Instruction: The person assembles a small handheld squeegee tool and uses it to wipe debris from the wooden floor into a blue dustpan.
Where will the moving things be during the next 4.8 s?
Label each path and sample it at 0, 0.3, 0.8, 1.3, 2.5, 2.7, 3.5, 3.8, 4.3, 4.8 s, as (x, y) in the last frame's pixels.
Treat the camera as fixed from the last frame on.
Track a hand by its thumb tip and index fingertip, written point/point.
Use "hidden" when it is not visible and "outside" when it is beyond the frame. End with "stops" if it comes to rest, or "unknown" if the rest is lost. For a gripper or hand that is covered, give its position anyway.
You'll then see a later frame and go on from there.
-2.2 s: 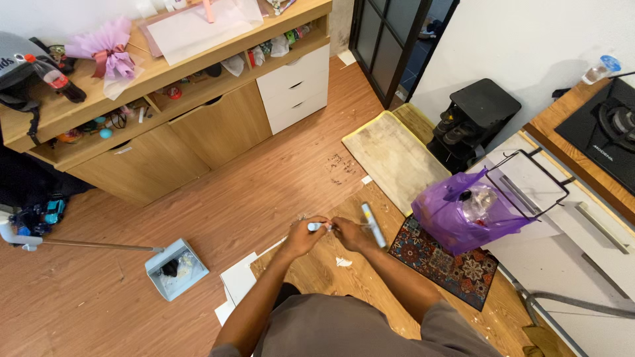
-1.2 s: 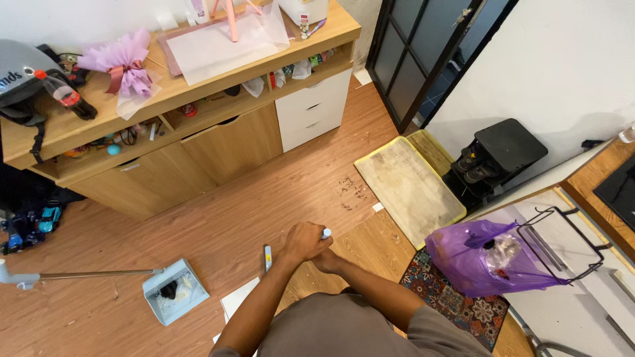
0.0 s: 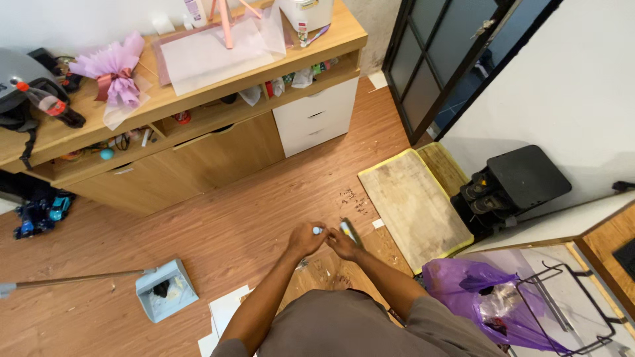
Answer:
light blue squeegee broom with metal handle: (337, 232) (309, 254) (311, 252) (356, 224) (321, 239) (350, 221) (310, 208) (283, 192) (310, 147) (333, 115)
left hand: (328, 231)/(326, 229) (322, 230)/(316, 231) (326, 230)/(320, 229) (328, 239)/(329, 234) (319, 228)/(315, 229) (325, 220)/(325, 221) (319, 182)/(312, 184) (316, 173)/(310, 175) (301, 142)/(301, 141) (317, 122)/(318, 121)
right hand: (324, 238)/(324, 231) (301, 245)/(295, 241) (309, 241)/(307, 241) (332, 238)/(331, 228) (314, 241)/(310, 233) (329, 230)/(329, 225) (298, 203)/(292, 197) (292, 196)/(285, 194) (303, 162)/(302, 158) (325, 129)/(320, 124)

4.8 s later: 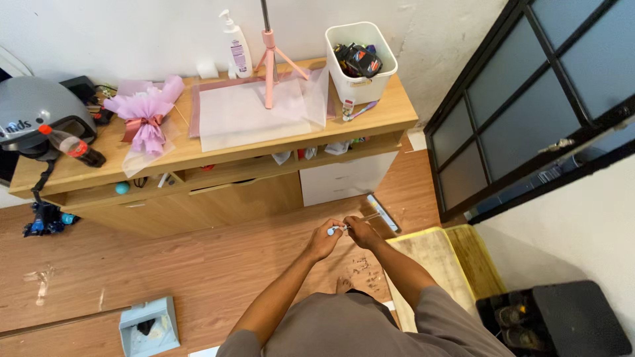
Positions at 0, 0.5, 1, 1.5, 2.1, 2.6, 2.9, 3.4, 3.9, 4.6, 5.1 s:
light blue squeegee broom with metal handle: (361, 220) (358, 209) (318, 229) (284, 280) outside outside outside outside outside outside outside
blue long-handled dustpan: (149, 327) (149, 327) (149, 327) (149, 327) (149, 327) (149, 327) (149, 327) (149, 327) (149, 327) (140, 339) (171, 334)
left hand: (341, 229)/(342, 226) (343, 214)/(341, 211) (318, 229)/(314, 230) (286, 283)/(284, 280) outside/(300, 356) outside outside outside (54, 351)/outside outside (90, 327)/(88, 324)
right hand: (348, 230)/(344, 223) (343, 217)/(338, 212) (309, 239)/(306, 229) (282, 286)/(283, 274) (306, 345)/(311, 335) outside outside outside outside outside outside

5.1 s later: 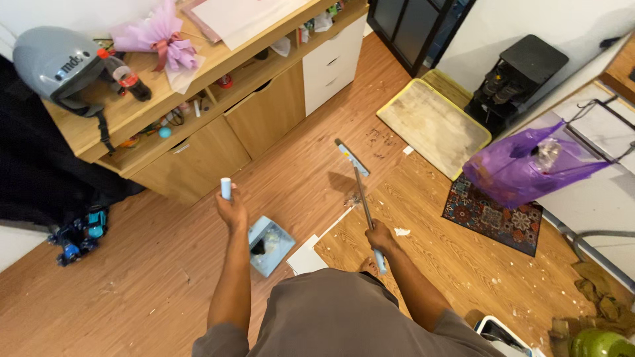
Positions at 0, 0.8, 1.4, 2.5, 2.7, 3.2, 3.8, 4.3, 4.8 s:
light blue squeegee broom with metal handle: (364, 201) (421, 204) (416, 205) (395, 197) (378, 216) (409, 203) (383, 222) (386, 212) (382, 211)
blue long-handled dustpan: (266, 246) (332, 223) (317, 215) (319, 219) (320, 220) (320, 219) (319, 224) (325, 224) (327, 225)
left hand: (234, 184)/(229, 190) (310, 164)/(304, 167) (298, 163)/(293, 167) (297, 175)/(299, 184) (306, 170)/(306, 178) (302, 160)/(302, 168) (311, 162)/(312, 169) (320, 184)/(307, 203) (338, 193)/(333, 195)
right hand: (367, 231)/(368, 221) (411, 224)/(416, 228) (411, 224)/(413, 224) (392, 221)/(391, 226) (378, 239)/(379, 242) (415, 222)/(414, 226) (381, 241)/(380, 244) (387, 224)/(382, 222) (388, 195)/(375, 195)

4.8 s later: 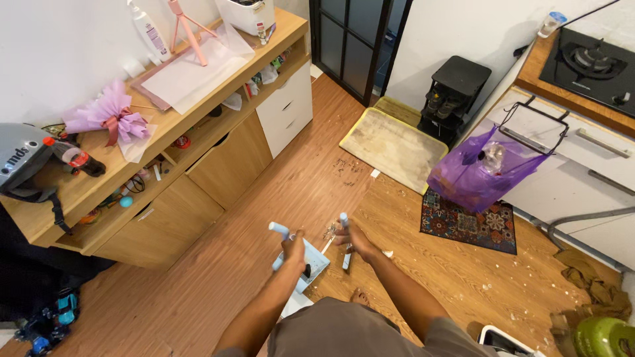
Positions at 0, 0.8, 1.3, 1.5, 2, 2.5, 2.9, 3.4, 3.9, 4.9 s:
light blue squeegee broom with metal handle: (346, 238) (357, 236) (387, 225) (390, 221) (400, 192) (418, 204) (384, 175) (354, 133) (360, 91) (374, 39)
black-framed frosted glass door: (349, 45) (349, 45) (349, 45) (349, 45) (349, 45) (349, 45) (349, 45) (349, 45) (349, 45) outside
left hand: (302, 229)/(300, 232) (326, 223)/(326, 223) (375, 221)/(377, 216) (382, 209)/(383, 207) (413, 196)/(416, 193) (414, 174)/(415, 175) (399, 153)/(400, 152) (366, 103)/(362, 105) (367, 44)/(365, 51) (378, 13)/(377, 20)
right hand: (348, 222)/(338, 225) (351, 223)/(350, 221) (370, 225)/(370, 214) (375, 215)/(376, 204) (388, 204)/(387, 200) (405, 197)/(408, 186) (381, 172)/(379, 168) (360, 141)/(355, 135) (360, 97)/(355, 91) outside

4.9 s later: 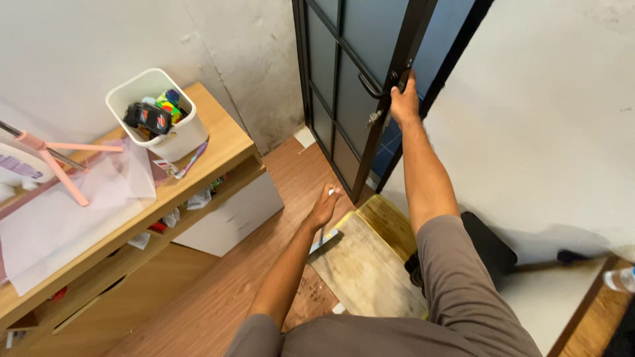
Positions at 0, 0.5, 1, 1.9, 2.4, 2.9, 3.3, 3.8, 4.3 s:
light blue squeegee broom with metal handle: (323, 228) (324, 220) (311, 228) (240, 321) (231, 324) (225, 301) (205, 328) (242, 281) (258, 246)
black-framed frosted glass door: (352, 84) (342, 72) (264, 142) stops
left hand: (338, 189)/(338, 193) (331, 183)/(333, 186) (307, 196)/(310, 198) (238, 290)/(233, 289) (221, 323)/(223, 327) (218, 298)/(225, 302) (238, 303)/(239, 307) (251, 268)/(252, 270) (246, 237)/(250, 240)
right hand: (394, 89)/(412, 69) (364, 105)/(384, 74) (330, 176)/(332, 148) (244, 310)/(238, 299) (226, 328)/(226, 319) (227, 304)/(229, 291) (224, 322)/(213, 308) (247, 277)/(243, 266) (258, 250)/(257, 242)

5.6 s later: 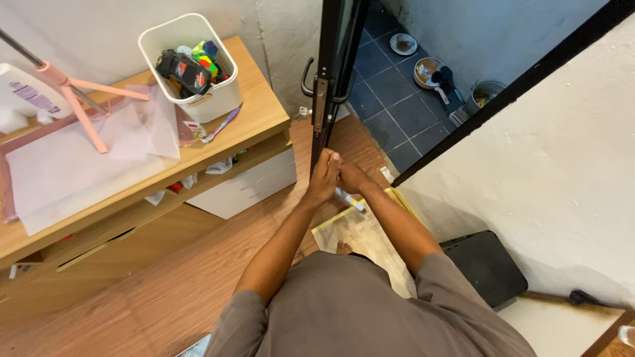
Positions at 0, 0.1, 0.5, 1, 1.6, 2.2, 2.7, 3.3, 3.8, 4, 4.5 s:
light blue squeegee broom with metal handle: (341, 186) (341, 174) (334, 179) (334, 194) (343, 199) (380, 146) (356, 184) (387, 142) (357, 183) (363, 183) (392, 133)
left hand: (336, 155)/(338, 162) (337, 154)/(339, 160) (334, 160)/(334, 166) (341, 176)/(337, 180) (357, 167)/(351, 170) (382, 154)/(378, 151) (389, 146)/(393, 146) (391, 154)/(393, 146) (390, 140)/(395, 141) (396, 153)/(400, 153) (387, 150)/(387, 148)
right hand: (332, 180)/(333, 172) (334, 176)/(335, 169) (321, 172)/(321, 167) (323, 184)/(326, 179) (334, 185)/(330, 177) (361, 158)/(356, 151) (355, 166)/(347, 155) (370, 154)/(366, 149) (358, 169)/(356, 160) (361, 170)/(357, 164) (372, 153)/(368, 150)

